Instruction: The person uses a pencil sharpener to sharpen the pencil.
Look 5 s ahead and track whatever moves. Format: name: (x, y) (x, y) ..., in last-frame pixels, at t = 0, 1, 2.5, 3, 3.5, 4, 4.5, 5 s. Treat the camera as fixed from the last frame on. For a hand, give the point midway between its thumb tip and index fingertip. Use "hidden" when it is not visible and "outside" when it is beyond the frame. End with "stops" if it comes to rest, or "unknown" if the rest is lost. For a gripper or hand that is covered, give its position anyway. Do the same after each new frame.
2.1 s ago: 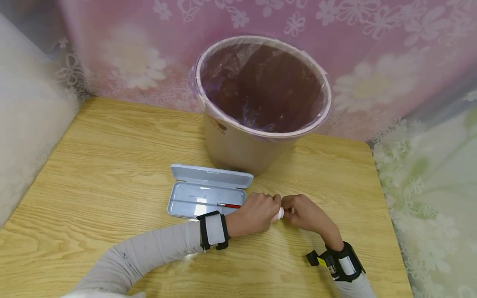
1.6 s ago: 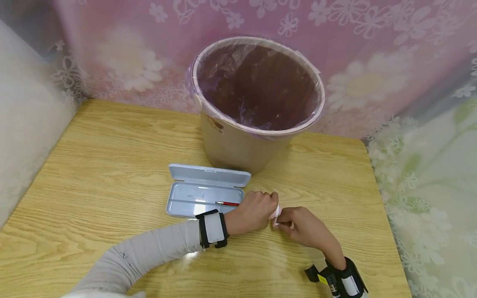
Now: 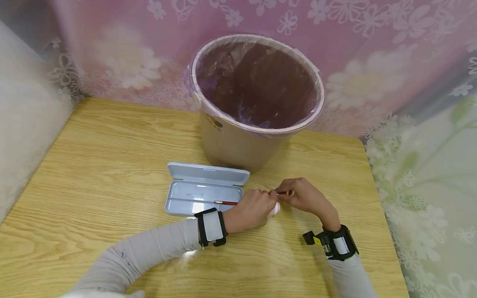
right hand: (278, 196) (290, 216) (278, 198) (278, 217) (284, 228) (288, 210) (287, 199) (283, 197)

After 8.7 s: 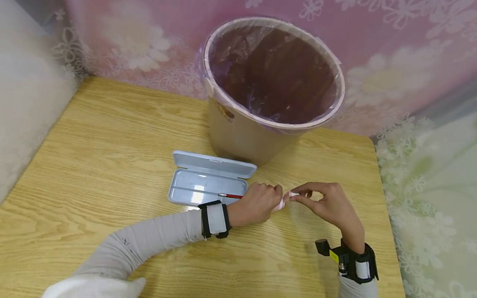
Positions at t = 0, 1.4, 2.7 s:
right hand: (297, 196) (295, 211) (285, 196)

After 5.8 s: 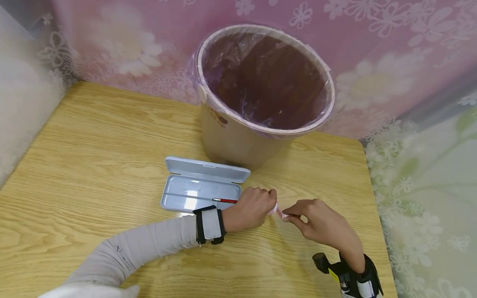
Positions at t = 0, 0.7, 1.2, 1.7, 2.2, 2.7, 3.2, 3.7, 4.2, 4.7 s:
right hand: (287, 217) (286, 198) (284, 191) (277, 218) (285, 224) (289, 200) (280, 209) (280, 226) (288, 214) (289, 197)

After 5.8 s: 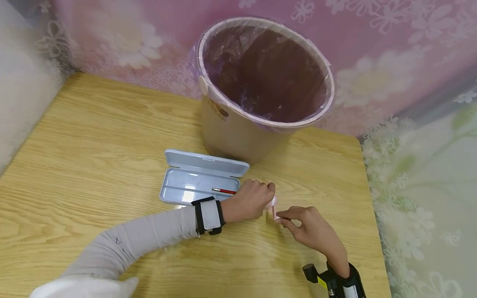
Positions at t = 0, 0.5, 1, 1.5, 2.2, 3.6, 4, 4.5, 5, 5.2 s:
right hand: (280, 219) (286, 210) (285, 189) (279, 190) (280, 220) (276, 207) (281, 218) (287, 198) (285, 188) (282, 185)

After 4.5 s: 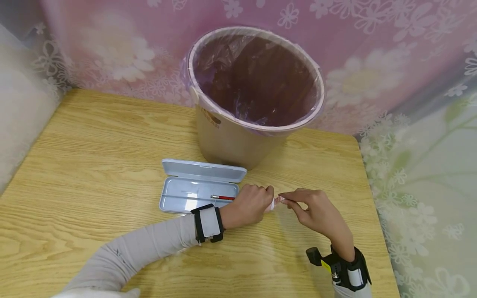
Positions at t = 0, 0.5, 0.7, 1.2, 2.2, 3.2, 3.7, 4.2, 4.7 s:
right hand: (286, 200) (283, 190) (280, 188) (274, 219) (287, 194) (273, 217) (282, 217) (284, 193) (283, 190)

